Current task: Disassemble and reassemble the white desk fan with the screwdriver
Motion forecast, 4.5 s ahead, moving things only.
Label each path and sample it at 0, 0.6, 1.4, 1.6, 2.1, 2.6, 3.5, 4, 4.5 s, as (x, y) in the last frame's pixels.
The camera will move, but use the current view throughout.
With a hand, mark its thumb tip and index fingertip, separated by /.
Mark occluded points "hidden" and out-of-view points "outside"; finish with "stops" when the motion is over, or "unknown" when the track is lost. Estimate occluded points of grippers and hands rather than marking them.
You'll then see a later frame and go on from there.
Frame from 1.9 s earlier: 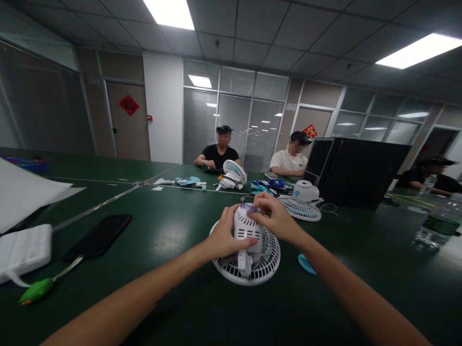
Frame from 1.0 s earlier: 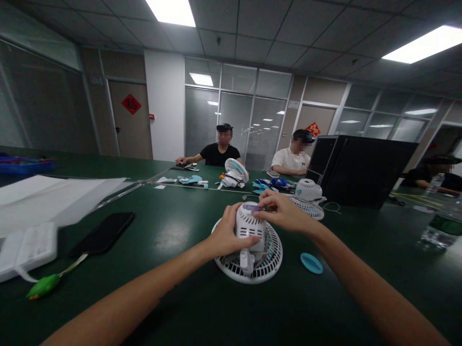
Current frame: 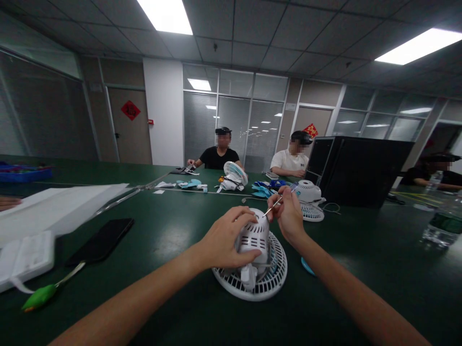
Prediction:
purple-handled screwdriver: (275, 203) (273, 192) (272, 190) (272, 190) (269, 191) (259, 194) (266, 193) (272, 189) (268, 191)
left hand: (258, 255)/(260, 224) (258, 256)/(258, 223) (259, 257)/(259, 223) (259, 258)/(260, 224) (258, 257)/(258, 222) (260, 243)/(256, 223) (265, 219)/(265, 224) stops
right hand: (288, 185)/(280, 193) (267, 185)/(265, 193) (265, 186)/(262, 193) (266, 185)/(263, 194) (263, 186)/(260, 193) (248, 193)/(252, 197) (266, 184)/(256, 165) (267, 186)/(261, 176) (262, 179)/(258, 176)

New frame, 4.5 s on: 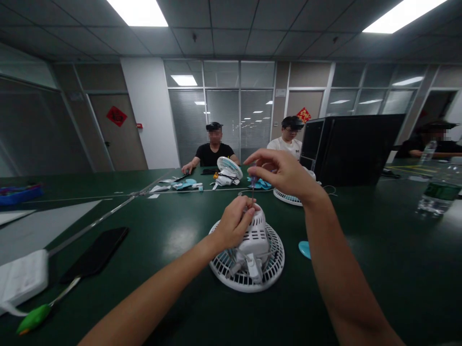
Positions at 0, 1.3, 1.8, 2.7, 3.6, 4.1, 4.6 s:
right hand: (246, 170)/(243, 169) (245, 174)/(251, 171) (246, 173)/(239, 168) (247, 171)/(241, 167) (246, 172)/(243, 169) (240, 178)/(253, 170) (241, 176)/(248, 172)

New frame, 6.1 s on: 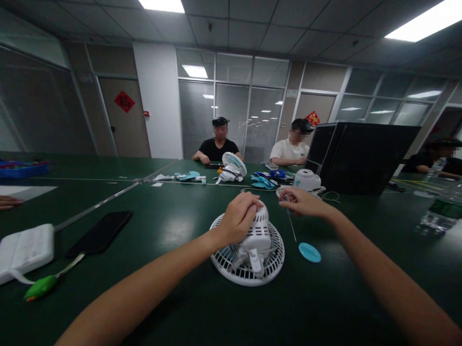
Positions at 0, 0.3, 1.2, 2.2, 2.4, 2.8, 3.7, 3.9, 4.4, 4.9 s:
purple-handled screwdriver: (289, 213) (298, 247) (289, 246) (289, 246) (289, 246) (289, 246) hidden hidden hidden hidden
round light-blue cap: (310, 252) (310, 252) (287, 210) (249, 206) (249, 206) (251, 206) (252, 203) (252, 205) stops
left hand: (256, 206)/(262, 212) (255, 206)/(262, 212) (265, 222)/(253, 190) (265, 224)/(252, 188) (266, 224)/(253, 188) (266, 223)/(253, 188) (259, 204)/(257, 200) (257, 201)/(256, 203) (252, 199)/(258, 202) (258, 199)/(257, 206)
right hand: (278, 204)/(282, 202) (282, 232)/(281, 229) (286, 210)/(284, 208) (253, 204)/(245, 205) (252, 203)/(246, 204) (252, 202)/(248, 204) (264, 204)/(257, 197) (251, 214)/(254, 197) (246, 218)/(254, 195) (246, 218)/(254, 197)

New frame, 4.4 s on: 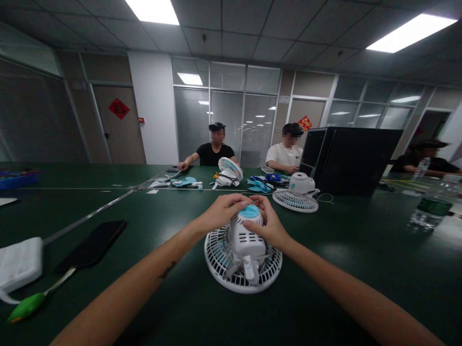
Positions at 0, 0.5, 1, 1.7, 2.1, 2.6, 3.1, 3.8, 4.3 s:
white desk fan: (244, 251) (245, 250) (245, 252) (246, 252) (248, 250) (247, 252) (247, 253) (248, 251) (274, 224)
round light-blue cap: (249, 211) (249, 212) (249, 207) (250, 211) (250, 209) (249, 208) (253, 207) (249, 207) (291, 191)
left hand: (248, 203)/(254, 207) (254, 204)/(253, 210) (259, 205)/(244, 205) (252, 209)/(255, 208) (255, 212)/(266, 206) (262, 216)/(253, 213) (262, 208)/(249, 209) (264, 201)/(251, 206) (232, 224)/(229, 226)
right hand: (242, 223)/(250, 200) (243, 223)/(249, 201) (242, 223)/(247, 204) (240, 226)/(247, 203) (240, 226)/(246, 200) (239, 229)/(246, 201) (237, 230)/(243, 204) (240, 222)/(242, 207) (284, 195)/(285, 186)

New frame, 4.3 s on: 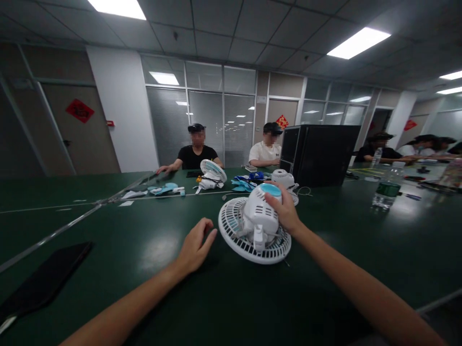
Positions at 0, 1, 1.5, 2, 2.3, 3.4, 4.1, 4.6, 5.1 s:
white desk fan: (256, 226) (304, 221) (307, 222) (305, 222) (305, 222) (305, 222) (306, 223) (294, 217) (282, 211)
round light-blue cap: (271, 189) (309, 193) (309, 192) (309, 190) (309, 189) (303, 262) (308, 264) stops
left hand: (215, 229)/(213, 231) (221, 241)/(220, 239) (224, 251)/(223, 247) stops
right hand: (264, 194)/(265, 184) (309, 189)/(305, 190) (309, 190)/(308, 188) unknown

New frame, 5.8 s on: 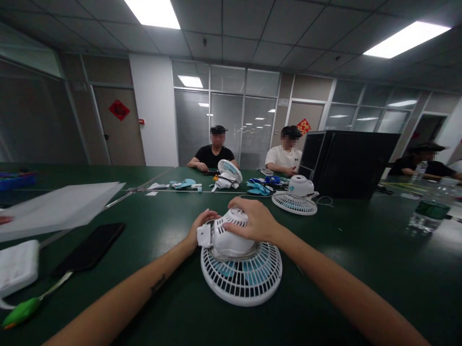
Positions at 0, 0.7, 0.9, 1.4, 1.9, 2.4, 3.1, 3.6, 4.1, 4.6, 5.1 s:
left hand: (211, 208)/(219, 217) (239, 250)/(240, 217) (244, 252)/(243, 216) (244, 239)/(244, 212) (256, 247)/(245, 208) (251, 244)/(244, 207) (251, 244)/(244, 207) (250, 245)/(244, 207) (249, 240)/(242, 204) stops
right hand: (223, 226)/(227, 212) (268, 229)/(263, 199) (300, 210)/(301, 202) (324, 228)/(324, 226) (322, 224)/(321, 218) (323, 226)/(319, 223) (327, 231)/(330, 227) (317, 217)/(315, 219) (258, 210)/(256, 210) (252, 214)/(247, 217) (256, 217)/(247, 220)

